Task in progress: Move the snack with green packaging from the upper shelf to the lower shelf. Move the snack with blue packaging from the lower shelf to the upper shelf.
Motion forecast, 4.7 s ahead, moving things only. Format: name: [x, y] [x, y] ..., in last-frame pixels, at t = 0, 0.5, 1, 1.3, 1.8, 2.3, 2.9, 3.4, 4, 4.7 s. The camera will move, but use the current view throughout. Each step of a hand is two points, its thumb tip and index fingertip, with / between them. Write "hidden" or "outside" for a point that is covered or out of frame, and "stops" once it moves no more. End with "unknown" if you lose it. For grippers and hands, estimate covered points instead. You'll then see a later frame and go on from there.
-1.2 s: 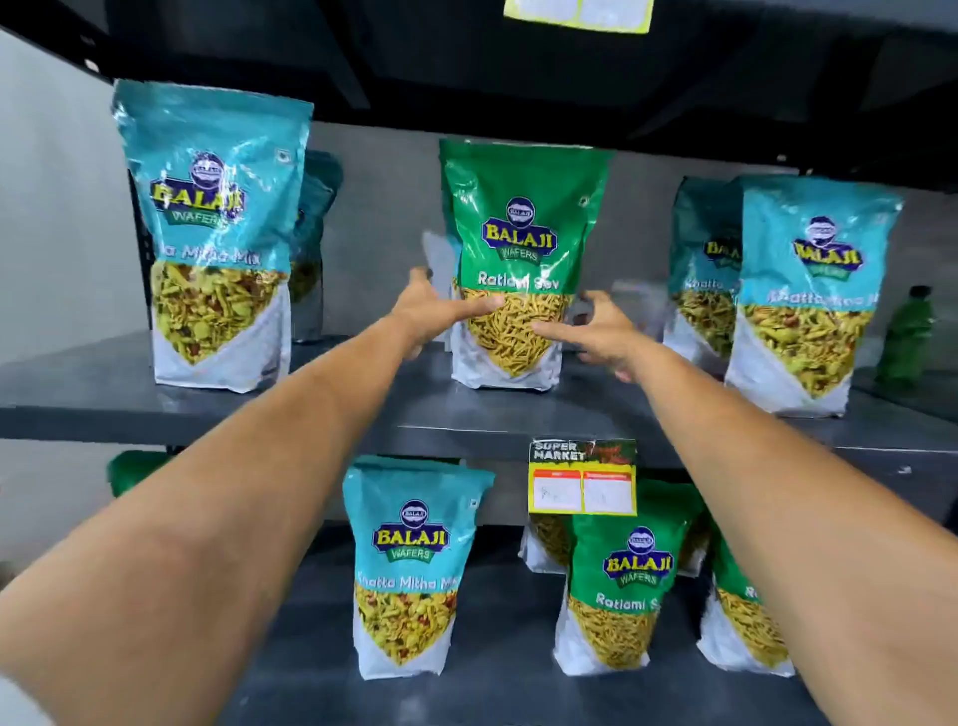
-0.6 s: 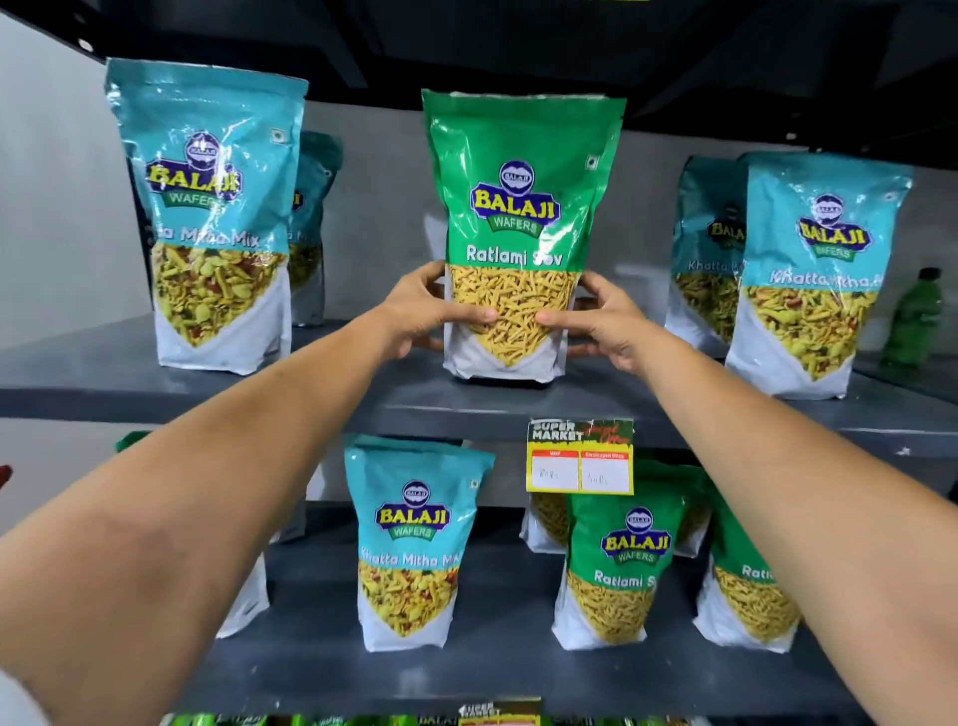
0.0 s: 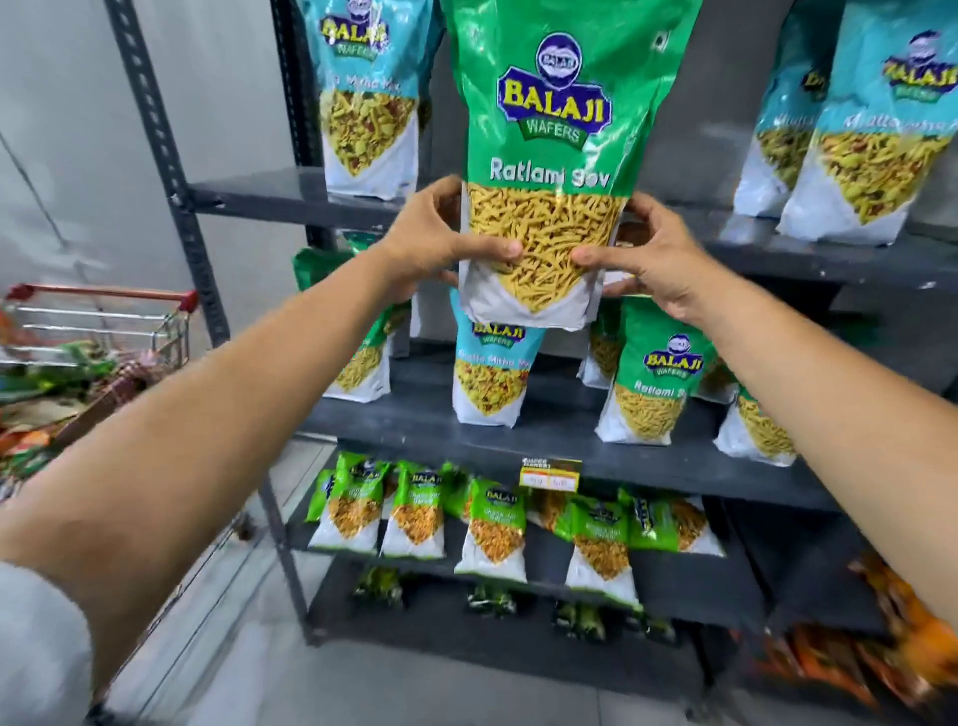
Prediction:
green Balaji Ratlami Sev pouch: [549, 142] [394, 323] [378, 336] stops
blue Balaji Khatta Mitha pouch: [494, 359] [494, 359] [494, 359] [494, 359] [499, 339] [501, 350] [524, 271] [596, 64] [618, 94] [607, 113]
left hand: [519, 251]/[492, 207] [383, 399]/[370, 353] [375, 397]/[357, 364] [380, 419]/[351, 424] [488, 395]/[446, 363] [489, 425]/[469, 394] [502, 378]/[475, 326] [576, 170]/[533, 135] [601, 162]/[565, 133] [563, 161]/[538, 150]
right hand: [574, 257]/[593, 201] [415, 394]/[445, 361] [399, 396]/[418, 374] [430, 412]/[446, 396] [501, 410]/[530, 386] [507, 428]/[534, 400] [530, 393]/[570, 348] [598, 191]/[633, 163] [616, 182]/[635, 166] [668, 165]/[677, 187]

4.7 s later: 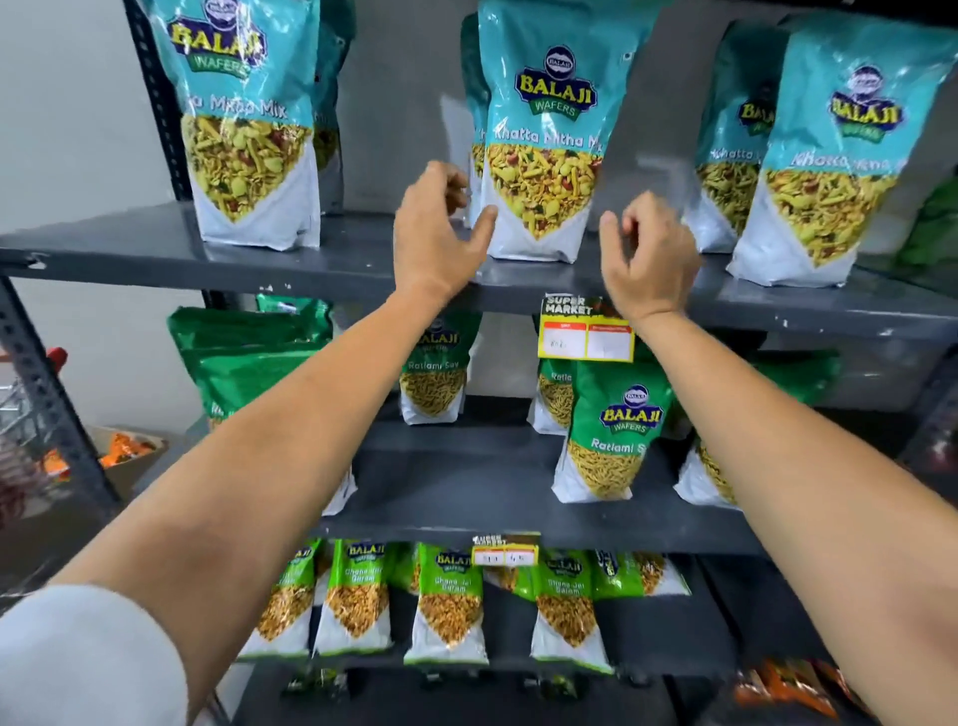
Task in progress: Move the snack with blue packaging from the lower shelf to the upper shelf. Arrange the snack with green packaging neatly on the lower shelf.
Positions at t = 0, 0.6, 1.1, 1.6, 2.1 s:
green Balaji Ratlami Sev pouch: [262, 382] [262, 382] [262, 382] [315, 417] [425, 394]
left hand: [493, 206]/[461, 192] [402, 534]/[384, 515] [302, 489]/[226, 468] [325, 478]/[280, 451] [428, 454]/[399, 432]
right hand: [615, 210]/[626, 235] [510, 558]/[537, 530] [352, 506]/[396, 455] [348, 486]/[361, 451] [449, 467]/[458, 435]

